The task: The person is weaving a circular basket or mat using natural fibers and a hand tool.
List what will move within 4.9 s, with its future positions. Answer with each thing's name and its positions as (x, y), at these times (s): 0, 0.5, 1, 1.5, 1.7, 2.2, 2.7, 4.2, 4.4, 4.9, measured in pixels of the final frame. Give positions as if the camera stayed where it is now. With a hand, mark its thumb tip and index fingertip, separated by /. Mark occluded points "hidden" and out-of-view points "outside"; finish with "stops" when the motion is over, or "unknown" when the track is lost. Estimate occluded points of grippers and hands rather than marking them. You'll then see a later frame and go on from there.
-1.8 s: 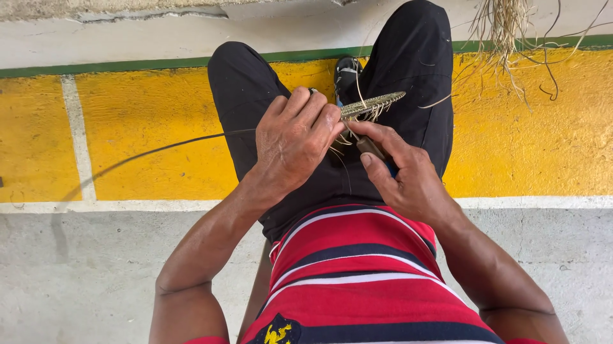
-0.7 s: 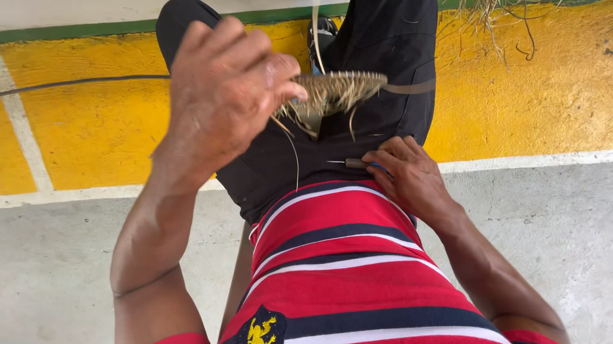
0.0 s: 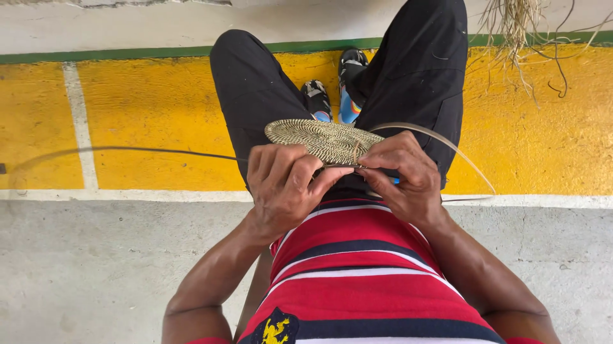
round woven fiber mat: (328, 142) (345, 143) (341, 133) (332, 114) (335, 120) (328, 113) (328, 116) (330, 119) (328, 120) (347, 121)
pale weaving fiber strand: (431, 134) (367, 88) (395, 26) (378, 31) (394, 18) (364, 3) (354, 15) (361, 18) (425, 22) (395, 168)
left hand: (350, 176)/(321, 164) (344, 140)/(351, 126) (355, 102)/(358, 96) (352, 56)/(362, 43) (371, 67)/(368, 63) (358, 55)/(357, 57) (354, 64)/(353, 63) (354, 71)/(352, 69) (351, 82)/(356, 74) (346, 95)/(362, 78)
right hand: (359, 171)/(366, 160) (372, 142)/(374, 130) (395, 55)/(394, 66) outside (404, 88)/(402, 66) (407, 98)/(412, 92) (380, 76)/(388, 75) (365, 83)/(367, 79) (386, 66)/(384, 56) (389, 71)/(392, 69)

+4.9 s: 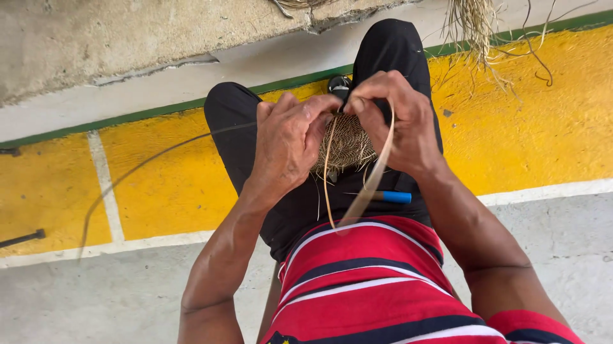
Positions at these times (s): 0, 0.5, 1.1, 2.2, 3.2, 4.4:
round woven fiber mat: (330, 143) (332, 149) (332, 147) (336, 139) (322, 140) (309, 143)
pale weaving fiber strand: (375, 177) (337, 224) (386, 90) (343, 47) (342, 52) (392, 122)
left hand: (327, 121)/(338, 106) (330, 137)/(344, 122) (331, 130)/(348, 115) (332, 100)/(340, 84) (326, 95)/(336, 89) (325, 99)/(335, 95)
right hand: (358, 97)/(361, 96) (342, 117)/(340, 118) (416, 58)/(387, 68) (377, 11)/(378, 6) (338, 111)/(343, 103) (338, 66)/(330, 62)

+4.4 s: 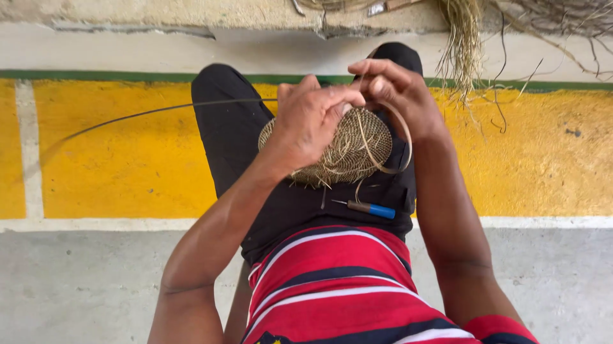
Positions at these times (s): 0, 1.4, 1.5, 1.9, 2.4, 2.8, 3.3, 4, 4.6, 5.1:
round woven fiber mat: (327, 145) (327, 150) (326, 146) (323, 145) (327, 145) (329, 146) (329, 149) (340, 154) (345, 155) (337, 150)
pale weaving fiber strand: (407, 139) (363, 78) (360, 74) (351, 94) (342, 56) (349, 56) (356, 60) (366, 152) (352, 127) (405, 113)
left hand: (350, 105)/(361, 103) (346, 107)/(352, 102) (345, 103)/(351, 100) (354, 94)/(353, 92) (344, 97)/(347, 98) (346, 102)/(350, 100) (345, 110)/(354, 109) (350, 118)/(364, 111) (353, 123)/(366, 117) (354, 116)/(366, 110)

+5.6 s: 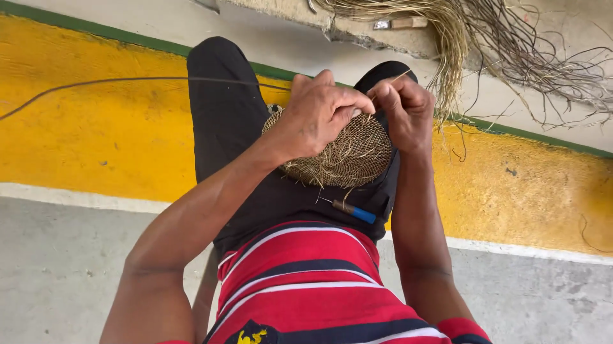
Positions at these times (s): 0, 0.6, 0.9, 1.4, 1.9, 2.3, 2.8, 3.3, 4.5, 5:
pale weaving fiber strand: (395, 79) (378, 82) (369, 70) (370, 66) (386, 64) (394, 60) (375, 181) (401, 125) (384, 143) (427, 148)
left hand: (357, 114)/(370, 113) (354, 102)/(357, 99) (358, 97)/(354, 103) (366, 94)/(355, 102) (347, 106)/(363, 104) (349, 108)/(364, 107) (356, 134)/(376, 126) (348, 123)/(368, 119) (361, 120)/(375, 120) (365, 120)/(379, 119)
right hand: (380, 87)/(371, 92) outside/(499, 6) (469, 103)/(459, 91) (409, 148)/(395, 143) (376, 113)/(383, 108) (373, 112)/(378, 109) (378, 119)/(375, 108) (413, 80)/(419, 80) (392, 73)/(383, 81) (399, 83)/(391, 81)

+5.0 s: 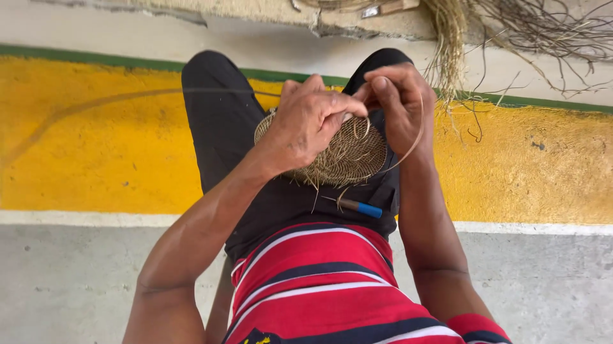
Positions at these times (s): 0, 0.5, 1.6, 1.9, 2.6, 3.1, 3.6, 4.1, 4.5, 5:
round woven fiber mat: (323, 147) (320, 150) (319, 146) (317, 146) (314, 153) (318, 175) (308, 160) (319, 185) (309, 179) (315, 175)
pale weaving fiber strand: (418, 139) (368, 82) (356, 74) (369, 68) (380, 83) (372, 244) (362, 169) (373, 240) (345, 135) (342, 120)
left hand: (349, 117)/(363, 115) (345, 110)/(354, 102) (343, 102)/(347, 104) (331, 110)/(348, 102) (332, 129)/(352, 111) (322, 174)/(357, 157) (340, 161)/(356, 130) (299, 202)/(290, 180) (325, 208)/(294, 189) (340, 183)/(305, 174)
right hand: (379, 75)/(372, 74) outside (377, 137)/(381, 132) (366, 118)/(375, 114) (356, 129)/(359, 120) (347, 169)/(341, 162) (369, 148)/(364, 132) (362, 215)/(356, 204) (350, 203)/(350, 193) (353, 183)/(353, 173)

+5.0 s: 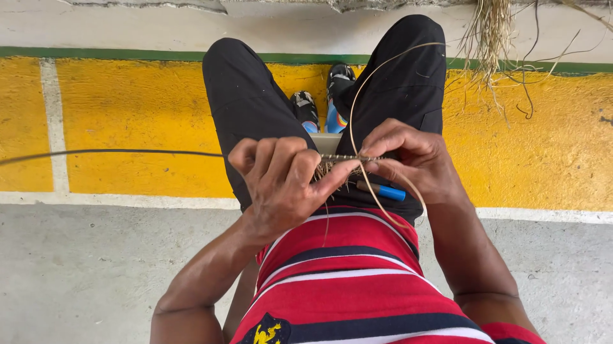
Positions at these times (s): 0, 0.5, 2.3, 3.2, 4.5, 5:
round woven fiber mat: (329, 161) (331, 134) (332, 128) (329, 127) (339, 143) (333, 142)
pale weaving fiber strand: (357, 100) (378, 147) (397, 53) (398, 47) (415, 210) (401, 193)
left hand: (355, 169)/(315, 161) (358, 110)/(358, 101) (355, 86)/(367, 86) (354, 87)/(373, 80) (363, 135)/(389, 121) (354, 130)/(381, 115)
right hand: (370, 168)/(370, 158) (378, 111)/(381, 103) outside (375, 94)/(377, 93) (382, 123)/(383, 120) (373, 121)/(372, 119)

